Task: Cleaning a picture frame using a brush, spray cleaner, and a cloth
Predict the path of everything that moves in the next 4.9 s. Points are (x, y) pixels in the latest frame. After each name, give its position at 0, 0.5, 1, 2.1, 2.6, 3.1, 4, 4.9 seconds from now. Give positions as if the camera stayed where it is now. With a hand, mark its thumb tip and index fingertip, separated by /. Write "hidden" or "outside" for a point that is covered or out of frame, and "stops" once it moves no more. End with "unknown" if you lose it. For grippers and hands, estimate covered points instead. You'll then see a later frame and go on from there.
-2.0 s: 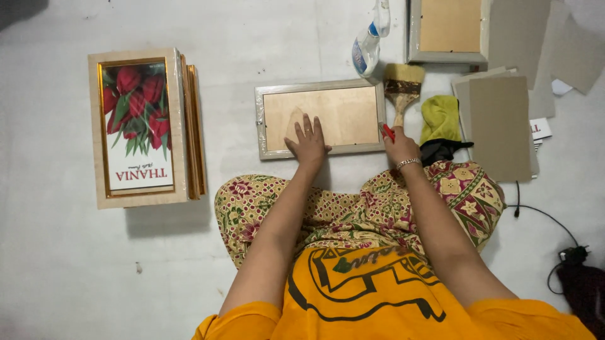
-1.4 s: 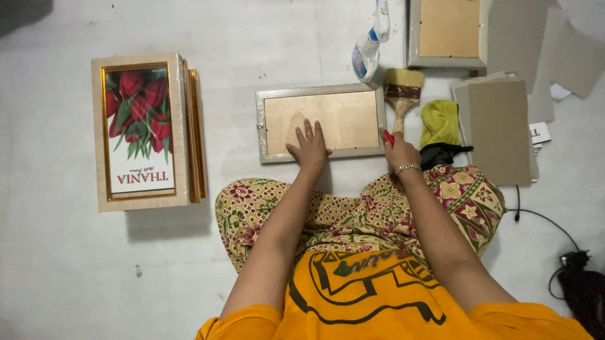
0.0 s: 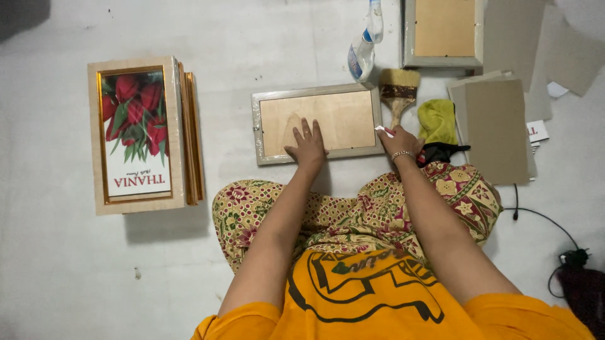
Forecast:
left hand: (325, 152)/(314, 122) (327, 153)/(314, 122) (326, 153)/(315, 122) (346, 153)/(351, 146) (353, 148)/(352, 145) (354, 150)/(353, 147) (366, 146)/(371, 146) (352, 155)/(356, 137)

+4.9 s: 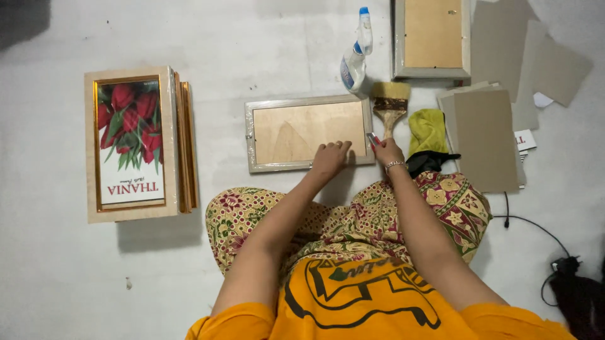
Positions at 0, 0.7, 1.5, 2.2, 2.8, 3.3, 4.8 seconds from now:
red utility knife: (379, 144) (409, 137) (404, 146) (394, 151) (377, 136) (370, 127) (385, 124)
left hand: (345, 162)/(349, 144) (262, 147)/(244, 138) (269, 151)/(247, 139) (270, 154)/(251, 139) (275, 150)/(255, 132) (276, 153)/(249, 132) (290, 157)/(250, 126)
right hand: (377, 146)/(379, 146) (404, 138)/(416, 135) (356, 151)/(366, 135) (394, 144)/(407, 134) (370, 126)/(375, 121) (365, 126)/(369, 118) (348, 103)/(366, 112)

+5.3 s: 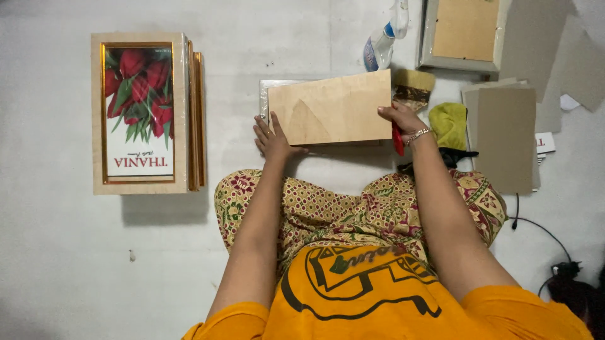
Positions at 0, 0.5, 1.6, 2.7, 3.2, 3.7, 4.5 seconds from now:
red utility knife: (398, 139) (402, 144) (398, 144) hidden (398, 153) stops
plywood backing board: (330, 109) (330, 117) (237, 103) stops
clear plastic film: hidden hidden (324, 119) (324, 119) (320, 127) (234, 122) (240, 117)
left hand: (309, 152)/(270, 113) (264, 123)/(267, 120) (226, 146)/(225, 158) (294, 145)/(287, 120) (316, 154)/(318, 135) (239, 131)/(216, 133) (292, 128)/(288, 117)
right hand: (378, 110)/(381, 105) (397, 102)/(390, 103) (394, 143)/(409, 126) (384, 142)/(377, 128) (340, 156)/(327, 143) (382, 136)/(379, 134) (377, 135)/(379, 125)

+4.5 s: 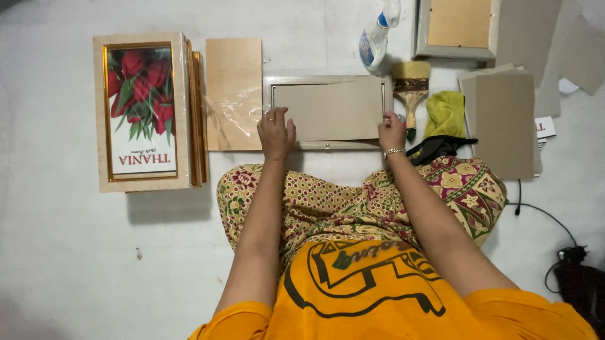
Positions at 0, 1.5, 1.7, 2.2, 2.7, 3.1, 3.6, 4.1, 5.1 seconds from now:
grey cardboard sheet: (328, 111) (496, 113) stops
wide wooden paintbrush: (410, 90) (410, 90) (411, 83) (429, 87) (388, 113) (372, 110) (349, 106) (324, 109) (281, 70)
left hand: (292, 121)/(288, 109) (265, 130)/(261, 122) (267, 130)/(261, 122) (266, 129)/(261, 121) (272, 124)/(266, 118) (270, 130)/(268, 126) (267, 137)/(246, 120) (258, 154)/(240, 122) (257, 154)/(238, 121)
right hand: (380, 127)/(381, 116) (422, 96)/(422, 92) (420, 78)/(421, 79) (431, 104)/(443, 96) (390, 112)/(395, 99) (374, 111)/(374, 99) (351, 109)/(353, 105) (322, 107)/(325, 99) (283, 77)/(287, 68)

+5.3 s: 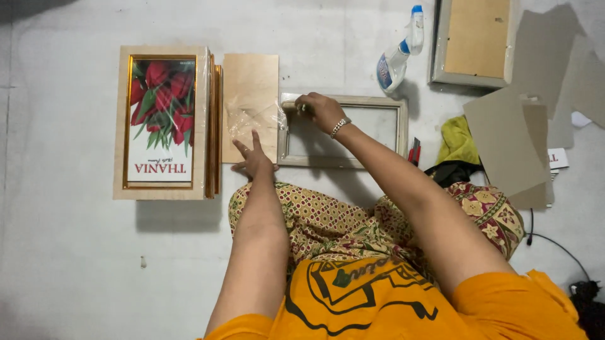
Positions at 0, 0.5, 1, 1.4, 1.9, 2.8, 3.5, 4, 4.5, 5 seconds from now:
wide wooden paintbrush: (297, 107) (395, 112) (320, 145) (410, 128) (374, 112) (312, 139) (317, 109) (397, 111) (351, 133) (331, 134)
left hand: (256, 131)/(231, 143) (270, 169)/(253, 136) (273, 169)/(255, 135) (270, 168)/(252, 136) (272, 169)/(255, 136) stops
right hand: (303, 112)/(299, 104) (402, 118)/(396, 110) (320, 144)/(320, 138) (414, 132)/(418, 131) (377, 120)/(381, 107) (306, 127)/(315, 123) (319, 99)/(330, 99) (402, 109)/(407, 106) (361, 129)/(367, 129) (334, 132)/(341, 126)

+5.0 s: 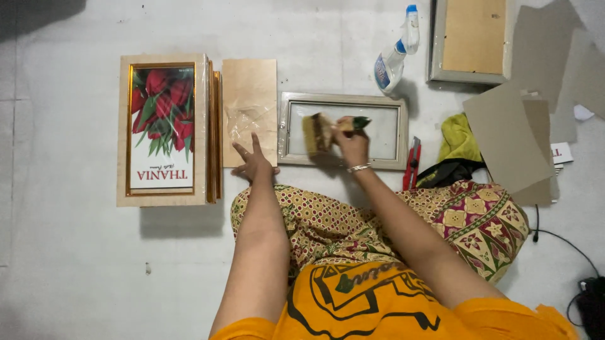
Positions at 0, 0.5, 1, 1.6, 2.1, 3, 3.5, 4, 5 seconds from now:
wide wooden paintbrush: (326, 131) (390, 139) (309, 124) (408, 106) (317, 110) (416, 108) (366, 121) (335, 129) (307, 120)
right hand: (329, 130)/(336, 123) (396, 136)/(403, 133) (317, 119)/(323, 113) (404, 107)/(409, 102) (325, 105)/(331, 99) (421, 105)/(427, 98) (370, 114)/(375, 112) (332, 119)/(335, 114) (304, 109)/(309, 105)

